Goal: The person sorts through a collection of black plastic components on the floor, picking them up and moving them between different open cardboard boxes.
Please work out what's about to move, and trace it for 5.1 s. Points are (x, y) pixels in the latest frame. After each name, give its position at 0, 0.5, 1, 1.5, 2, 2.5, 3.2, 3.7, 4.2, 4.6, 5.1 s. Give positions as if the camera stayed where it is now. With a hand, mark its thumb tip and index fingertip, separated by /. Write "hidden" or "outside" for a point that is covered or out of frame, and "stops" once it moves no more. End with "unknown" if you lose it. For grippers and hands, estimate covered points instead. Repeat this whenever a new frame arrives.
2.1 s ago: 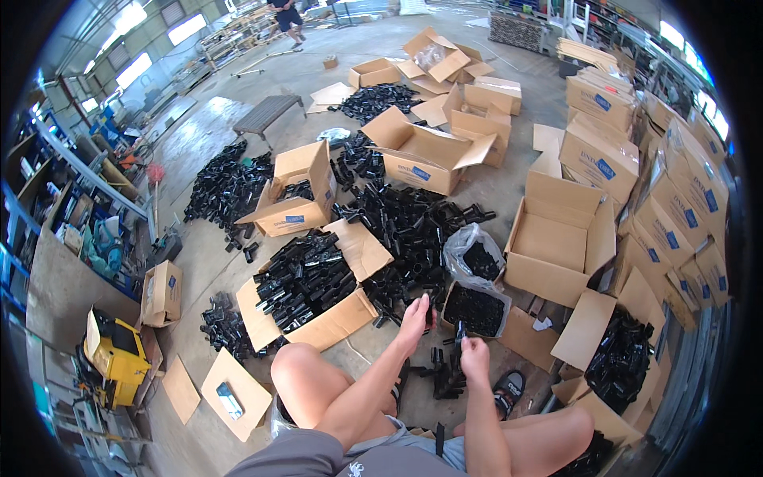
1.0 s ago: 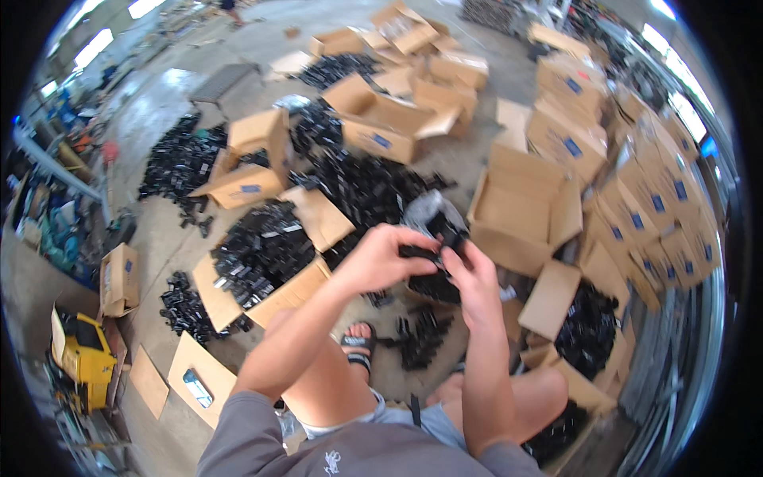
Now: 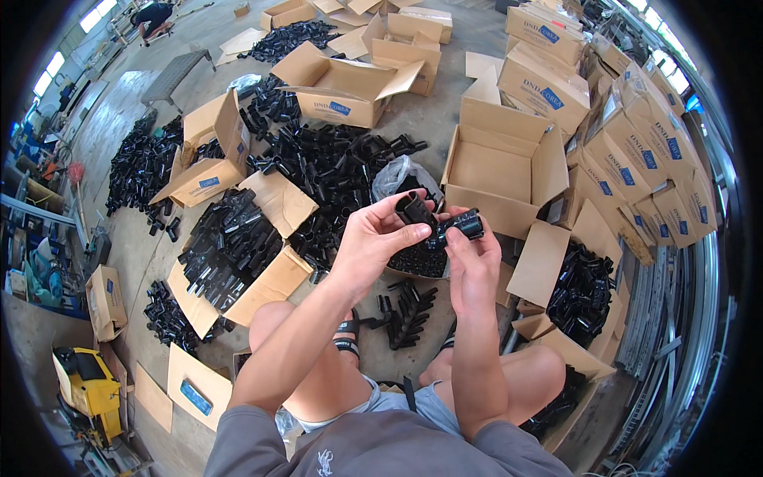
black pipe joint half: (444, 227) (416, 206) (401, 177) (405, 178) (403, 162) (412, 168) (431, 183) (436, 184) (437, 185) (436, 188) (439, 193)
black pipe joint half: (420, 215) (392, 196) (384, 177) (392, 176) (383, 159) (388, 169) (407, 176) (414, 178) (418, 182) (419, 184) (422, 190)
small black bolt: hidden hidden hidden hidden hidden (434, 184) (440, 201) hidden hidden hidden hidden
left hand: (429, 232)/(424, 193) (400, 206)/(397, 179) (393, 192)/(382, 166) (400, 189)/(392, 167) (389, 163)/(386, 153) (374, 161)/(385, 154) (414, 182)/(405, 154) (423, 190)/(415, 161) (426, 200)/(418, 164) (425, 204)/(416, 165) (427, 211)/(421, 171)
right hand: (451, 231)/(455, 211) (471, 209)/(460, 203) (415, 199)/(419, 199) (409, 196)/(415, 198) (425, 179)/(426, 174) (447, 189)/(451, 179) (454, 195)/(457, 188) (455, 201)/(456, 189) (449, 203)/(450, 193) stops

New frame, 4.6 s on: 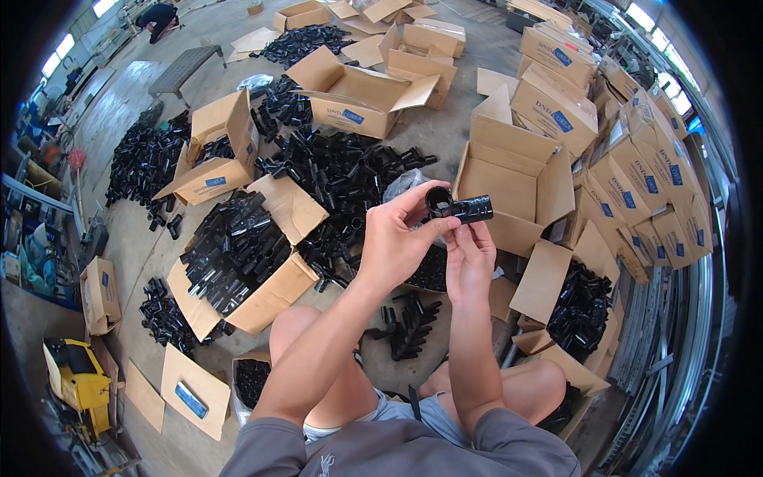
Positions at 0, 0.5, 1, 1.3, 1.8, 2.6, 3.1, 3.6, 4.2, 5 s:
black pipe joint half: (460, 207) (462, 213) (460, 210) (462, 224) (454, 209) (421, 196) (442, 209) (468, 219) (470, 208) (472, 213)
black pipe joint half: (444, 203) (446, 209) (447, 211) (458, 229) (456, 220) (429, 207) (437, 204) (464, 215) stops
left hand: (451, 224)/(445, 185) (453, 231)/(449, 191) (453, 231)/(450, 194) (466, 236)/(454, 213) (443, 202)/(447, 203) (429, 186)/(418, 183) (433, 195)/(426, 188) (469, 222)/(459, 208) stops
right hand: (463, 224)/(465, 210) (467, 225)/(464, 213) (484, 222)/(470, 210) (475, 227)/(461, 219) (472, 198)/(462, 191) (420, 223)/(421, 217) (475, 208)/(477, 198) (475, 230)/(474, 222) stops

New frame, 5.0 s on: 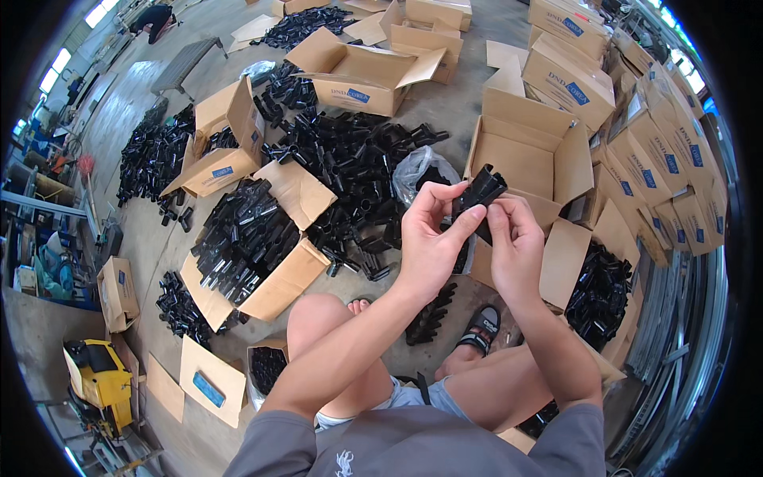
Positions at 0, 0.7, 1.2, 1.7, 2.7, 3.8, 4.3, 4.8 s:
black pipe joint half: (479, 193) (467, 185) (445, 179) (392, 172) (389, 149) (406, 158) (452, 188) (468, 197)
black pipe joint half: (475, 193) (462, 185) (439, 173) (382, 167) (376, 147) (382, 161) (431, 181) (448, 192)
small black bolt: hidden hidden hidden hidden hidden (432, 180) (457, 209) hidden
left hand: (480, 208)/(467, 190) (468, 203)/(454, 184) (440, 181)/(422, 161) (390, 171)/(384, 158) (384, 155)/(368, 141) (374, 156)/(381, 161) (439, 191)/(428, 175) (458, 206)/(445, 177)
right hand: (486, 211)/(488, 204) (473, 207)/(475, 197) (455, 207)/(457, 187) (414, 179)/(407, 163) (424, 193)/(424, 188) (438, 191)/(441, 182) (471, 205)/(470, 194) (478, 213)/(473, 202)

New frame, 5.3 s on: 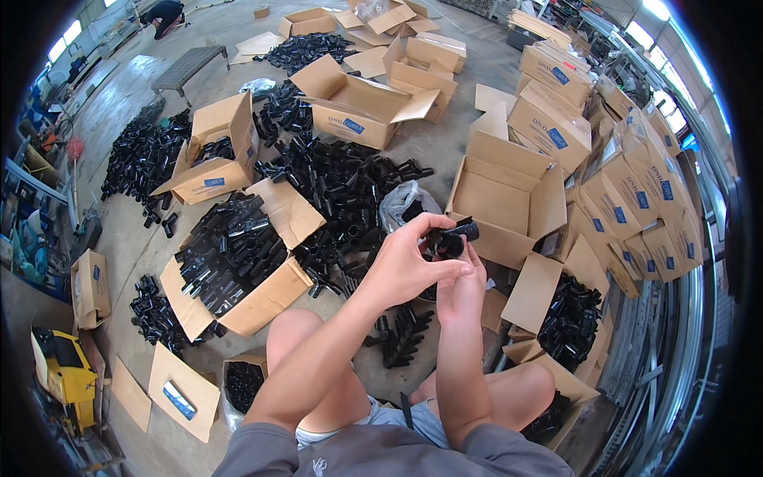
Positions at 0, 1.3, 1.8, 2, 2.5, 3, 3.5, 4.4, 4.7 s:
black pipe joint half: (453, 237) (426, 216) (426, 218) (422, 215) (460, 230) (462, 230) (460, 229) (448, 213) (453, 216)
black pipe joint half: (446, 243) (426, 216) (424, 216) (418, 210) (457, 226) (459, 225) (457, 224) (447, 210) (453, 213)
left hand: (458, 259)/(451, 222) (419, 203)/(414, 200) (412, 204)/(406, 199) (416, 215)/(412, 201) (453, 234)/(453, 216) (455, 234)/(454, 216) (454, 233)/(451, 216) (432, 228)/(429, 209) (439, 230)/(437, 212)
right hand: (464, 240)/(456, 232) (416, 291)/(423, 287) (438, 221)/(436, 218) (459, 209)/(458, 195) (468, 232)/(470, 225) (471, 234)/(474, 225) (471, 230)/(469, 228) (466, 233)/(468, 230) (465, 239)/(469, 237)

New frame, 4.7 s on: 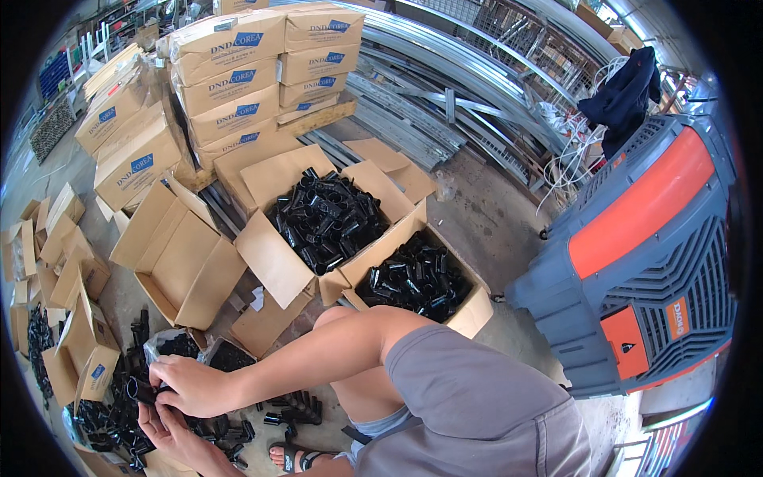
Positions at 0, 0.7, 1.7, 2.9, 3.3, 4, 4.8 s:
black pipe joint half: hidden hidden hidden hidden (273, 417) (273, 393) (252, 396)
left hand: (157, 405)/(145, 396) (159, 395)/(146, 386) (164, 398)/(150, 388) (149, 417)/(146, 400) outside/(138, 470) (269, 441)/(263, 437) (252, 446)/(244, 444)
right hand: (162, 392)/(162, 384) (167, 381)/(166, 372) (161, 378)/(163, 369) (386, 232)/(380, 248) (281, 420)/(280, 408) (285, 402)/(284, 394) (259, 402)/(253, 389)

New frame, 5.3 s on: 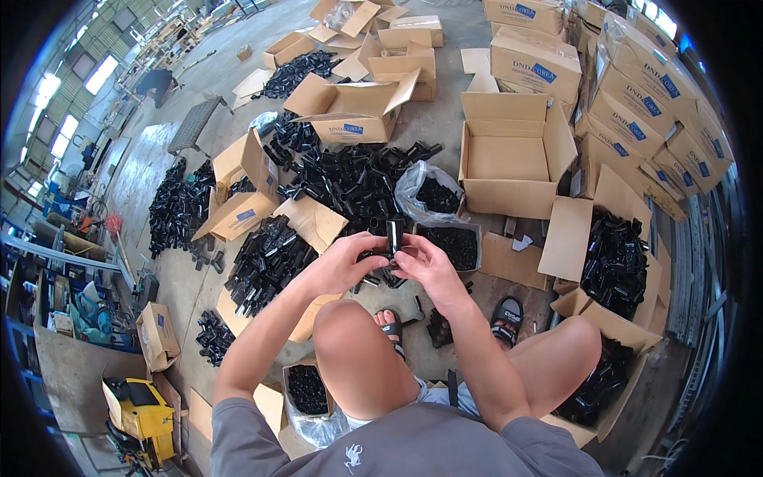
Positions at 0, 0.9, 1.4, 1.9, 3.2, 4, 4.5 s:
black pipe joint half: (395, 238) (420, 260) (482, 238) (476, 210) (399, 138) (374, 127) (355, 127)
black pipe joint half: (376, 253) (398, 268) (474, 242) (473, 216) (385, 135) (363, 128) (338, 139)
left hand: (383, 263)/(390, 243) (408, 285)/(413, 262) (464, 256)/(465, 240) (459, 229)/(456, 219) (379, 140)/(377, 138) (370, 132)/(361, 132) (342, 135)/(353, 138)
right hand: (398, 254)/(398, 240) (429, 264)/(423, 250) (495, 236)/(488, 221) (491, 206)/(482, 199) (429, 138)/(420, 132) (438, 202)/(441, 202) (409, 158)/(411, 150)

